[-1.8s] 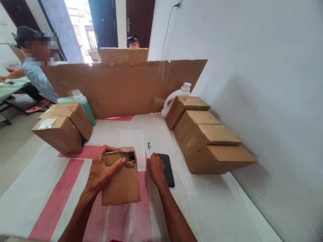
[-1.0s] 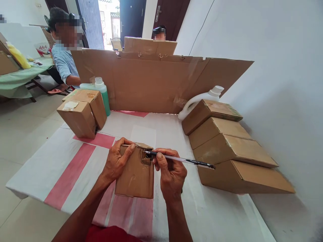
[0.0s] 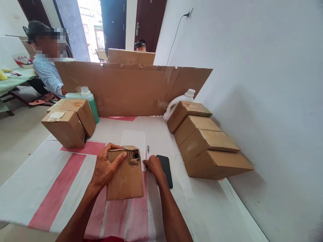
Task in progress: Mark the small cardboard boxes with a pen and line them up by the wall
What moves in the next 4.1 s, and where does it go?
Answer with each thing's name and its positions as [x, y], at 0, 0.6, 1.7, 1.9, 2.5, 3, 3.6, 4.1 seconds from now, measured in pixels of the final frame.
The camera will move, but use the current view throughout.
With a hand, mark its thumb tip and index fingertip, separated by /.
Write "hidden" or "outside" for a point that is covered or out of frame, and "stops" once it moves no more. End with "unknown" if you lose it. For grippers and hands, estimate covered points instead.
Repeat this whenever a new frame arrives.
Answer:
small cardboard box with torn corner: [125, 175] [125, 174] [110, 181] [112, 178] [112, 179] [119, 177] [124, 155] [129, 153]
black smartphone: [165, 171] [164, 167] hidden hidden [132, 178] [146, 176] [161, 166] [161, 166]
left hand: [127, 152]/[122, 151] [128, 151]/[122, 150] [125, 159]/[123, 155] [124, 160]/[122, 153] [125, 161]/[122, 153] [126, 157]/[121, 153] [120, 130]/[123, 136] [117, 152]/[120, 153]
right hand: [144, 160]/[146, 163] [157, 173]/[167, 172] [144, 171]/[114, 185] [145, 173]/[118, 181] [147, 171]/[122, 173] [164, 168]/[137, 168] [164, 160]/[165, 171] [132, 176]/[139, 160]

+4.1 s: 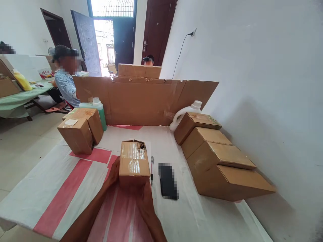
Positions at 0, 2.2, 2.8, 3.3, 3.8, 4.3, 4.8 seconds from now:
small cardboard box with torn corner: [134, 163] [247, 213] stops
narrow cardboard box with white label: [76, 136] [76, 136] [78, 138] [123, 156] [126, 156] [129, 156] [128, 182]
left hand: [122, 161]/[126, 162] outside/[198, 201] [64, 142]/[77, 140] [124, 192]/[117, 176] [116, 164]/[121, 149] [119, 157]/[123, 145] [122, 173]/[123, 173]

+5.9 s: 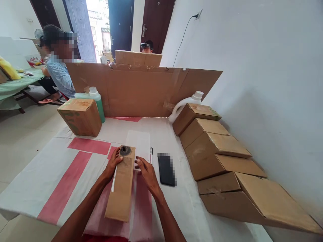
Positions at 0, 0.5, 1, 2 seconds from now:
pen: [151, 156] [168, 152] [160, 163] [147, 160]
right hand: [138, 158]/[136, 157] [158, 152]/[157, 157] [144, 162]/[142, 166] [159, 169]/[167, 168]

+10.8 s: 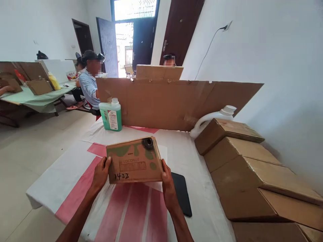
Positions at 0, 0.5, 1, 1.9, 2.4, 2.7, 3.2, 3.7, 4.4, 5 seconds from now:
green-printed coconut cardboard box: [134, 161] [134, 189] [132, 203] [149, 227] [145, 218] [145, 215] [147, 209] [152, 208] [139, 237] outside
pen: hidden hidden [165, 165] [170, 172] [169, 168] [176, 152] [164, 160] stops
black smartphone: [182, 194] [182, 194] [182, 194] [182, 194] [182, 194] [182, 194] [177, 187] [184, 189] [154, 196] [152, 200]
right hand: [163, 171]/[163, 159] [156, 161]/[148, 158] [161, 169]/[159, 177] [160, 173]/[158, 175] [163, 171]/[162, 177] [170, 153]/[173, 161] [172, 183]/[181, 183] [179, 192]/[179, 192] [166, 189]/[142, 186] [162, 191]/[140, 190]

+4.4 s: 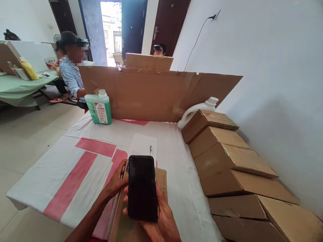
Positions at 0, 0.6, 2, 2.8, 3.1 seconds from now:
green-printed coconut cardboard box: [129, 225] [125, 234] [134, 213] [138, 200] [137, 198]
black smartphone: [142, 188] [138, 192] [162, 188] [176, 184] [174, 186]
left hand: [132, 176]/[133, 164] [132, 176]/[134, 162] [131, 180]/[132, 166] [125, 173]/[126, 162] [114, 171]/[116, 161]
right hand: [153, 180]/[131, 180] [150, 182]/[128, 184] [172, 182]/[151, 178] [178, 176]/[174, 181] [177, 181]/[177, 186]

